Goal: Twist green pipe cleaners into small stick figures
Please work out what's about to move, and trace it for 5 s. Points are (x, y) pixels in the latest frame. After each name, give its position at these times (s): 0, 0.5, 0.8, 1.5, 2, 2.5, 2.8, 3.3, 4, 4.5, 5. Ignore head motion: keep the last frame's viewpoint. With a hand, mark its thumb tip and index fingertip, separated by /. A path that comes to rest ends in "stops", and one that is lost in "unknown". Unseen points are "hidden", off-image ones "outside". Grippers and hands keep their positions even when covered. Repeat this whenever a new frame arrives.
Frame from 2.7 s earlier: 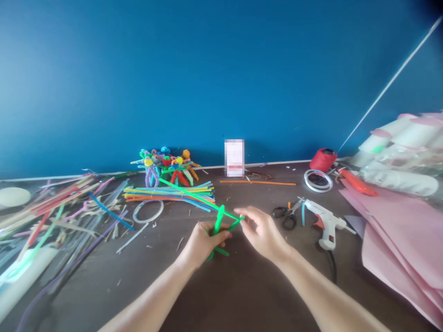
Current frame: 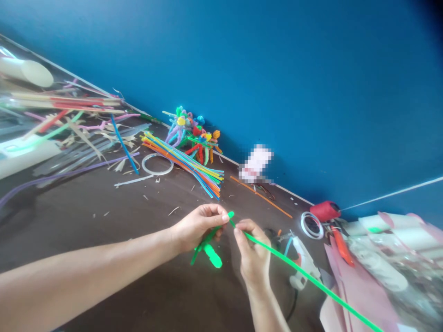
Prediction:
green pipe cleaner stick figure: (212, 236) (208, 251) (193, 258) (208, 242) (207, 244) (208, 240) (208, 241) (207, 245) (210, 245) (209, 249) (202, 251)
left hand: (230, 217)/(224, 220) (229, 242)/(224, 244) (224, 252)/(217, 257) (232, 222)/(228, 225) (230, 228)/(227, 230) (231, 222)/(228, 223) (228, 220)/(228, 222) (227, 222)/(228, 222) (232, 223)/(229, 220) (231, 229)/(227, 230) (226, 232)/(224, 236)
right hand: (239, 230)/(237, 230) (237, 232)/(236, 236) (227, 238)/(226, 244) (237, 230)/(232, 230) (235, 228)/(234, 229) (235, 228)/(234, 231) (242, 225)/(238, 229) (235, 225)/(234, 235) (234, 229)/(229, 225) (237, 229)/(234, 225) (239, 228)/(233, 234)

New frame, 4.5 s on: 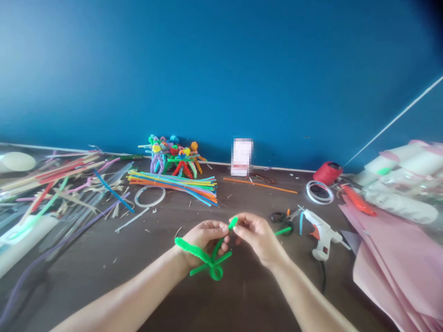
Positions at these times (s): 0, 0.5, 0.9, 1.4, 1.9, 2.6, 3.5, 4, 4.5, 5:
green pipe cleaner stick figure: (214, 256) (206, 261) (218, 254) (218, 246) (212, 254) (207, 258) (208, 256) (206, 254) (215, 246) (216, 243)
left hand: (230, 229)/(228, 232) (226, 234)/(226, 238) (220, 213)/(233, 224) (230, 228)/(234, 227) (231, 232)/(228, 237) (226, 237)/(223, 248) (231, 233)/(230, 242) (224, 231)/(227, 236) (222, 256)/(219, 266) (220, 246)/(217, 254)
right hand: (234, 227)/(231, 224) (235, 226)/(232, 233) (239, 220)/(238, 225) (238, 222)/(238, 225) (233, 230)/(229, 233) (233, 237)/(227, 240) (235, 233)/(230, 238) (233, 230)/(229, 236) (233, 244)/(230, 246) (234, 238)/(232, 244)

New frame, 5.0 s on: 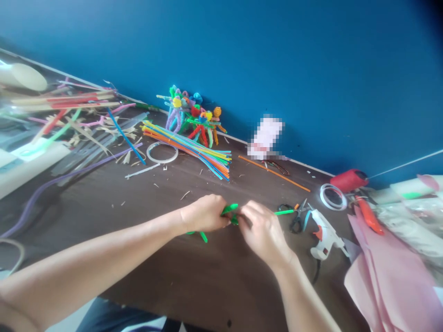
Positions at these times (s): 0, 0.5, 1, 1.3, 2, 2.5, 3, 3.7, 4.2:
green pipe cleaner stick figure: (223, 216) (212, 216) (212, 217) (225, 217) (216, 214) (219, 217) (217, 221) (239, 209) (239, 210)
left hand: (227, 220)/(222, 226) (236, 202)/(233, 206) (234, 220)/(232, 221) (228, 225)/(226, 231) (236, 199)/(236, 198) (240, 204)/(239, 200) (236, 209)/(239, 201) (224, 178)/(222, 169) (236, 218)/(253, 195)
right hand: (242, 216)/(238, 221) (243, 210)/(237, 211) (241, 214)/(239, 216) (241, 218)/(238, 219) (245, 209)/(238, 210) (240, 207)/(237, 204) (243, 206)/(238, 209) (262, 196)/(263, 206) (258, 196)/(258, 206)

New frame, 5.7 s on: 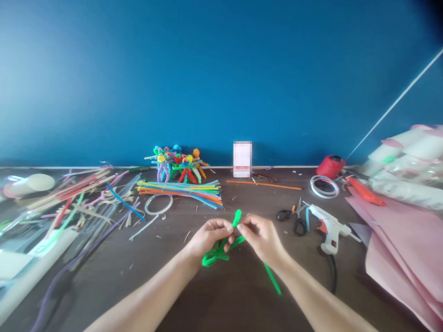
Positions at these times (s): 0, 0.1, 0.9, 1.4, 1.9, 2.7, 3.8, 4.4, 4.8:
green pipe cleaner stick figure: (221, 249) (220, 252) (231, 246) (219, 254) (235, 245) (220, 252) (231, 233) (227, 243) (216, 250)
left hand: (234, 227)/(231, 236) (232, 231)/(231, 238) (241, 235)/(238, 232) (229, 236)/(233, 242) (228, 230)/(241, 226) (226, 240)/(233, 240) (234, 234)/(235, 228) (234, 226)/(231, 236) (231, 233)/(230, 239)
right hand: (239, 226)/(237, 232) (238, 227)/(233, 231) (242, 220)/(244, 228) (237, 230)/(234, 234) (244, 221)/(239, 221) (241, 237)/(235, 235) (239, 226)/(236, 226) (238, 226)/(237, 228) (237, 227)/(232, 232)

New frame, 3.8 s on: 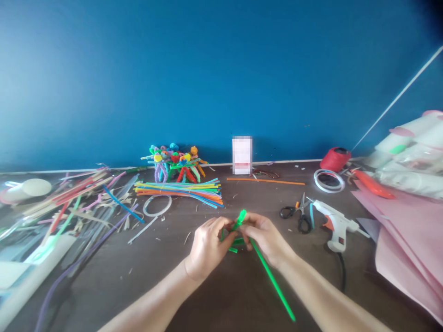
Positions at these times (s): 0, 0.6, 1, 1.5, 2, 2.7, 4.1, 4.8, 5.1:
green pipe cleaner stick figure: (232, 234) (229, 244) (217, 253) (219, 256) (238, 240) (219, 234) (231, 237) (215, 223) (215, 227)
left hand: (235, 234)/(236, 228) (235, 226)/(233, 237) (232, 234)/(231, 241) (233, 237)/(233, 244) (252, 264)/(241, 213) (230, 226)/(229, 228) (234, 246)/(235, 250) (227, 218)/(227, 223) (226, 221)/(221, 228)
right hand: (240, 226)/(237, 226) (239, 227)/(238, 228) (238, 228)/(233, 233) (238, 234)/(237, 236) (245, 217)/(243, 217) (238, 227)/(234, 227) (242, 241)/(244, 248) (239, 234)/(230, 224) (237, 229)/(234, 229)

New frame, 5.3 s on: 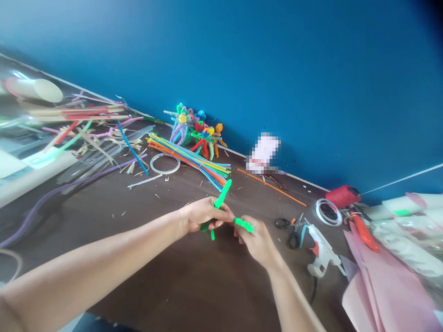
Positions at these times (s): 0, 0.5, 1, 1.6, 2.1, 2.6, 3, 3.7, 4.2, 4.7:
green pipe cleaner stick figure: (221, 212) (230, 219) (224, 205) (223, 215) (227, 219) (220, 207) (220, 211) (229, 231) (224, 208) (221, 216)
left hand: (235, 218)/(231, 221) (231, 225)/(227, 230) (234, 207)/(231, 211) (231, 222)/(231, 223) (228, 226)/(226, 232) (235, 208)/(230, 212) (233, 217)/(228, 218) (228, 240)/(223, 245) (234, 213)/(230, 218) (232, 223)/(227, 226)
right hand: (236, 224)/(237, 235) (241, 224)/(238, 228) (238, 225)/(232, 215) (236, 226)/(240, 235) (241, 224)/(237, 227) (240, 223)/(233, 217) (238, 220)/(238, 234) (234, 232)/(237, 240) (241, 225)/(232, 216) (236, 226)/(237, 237)

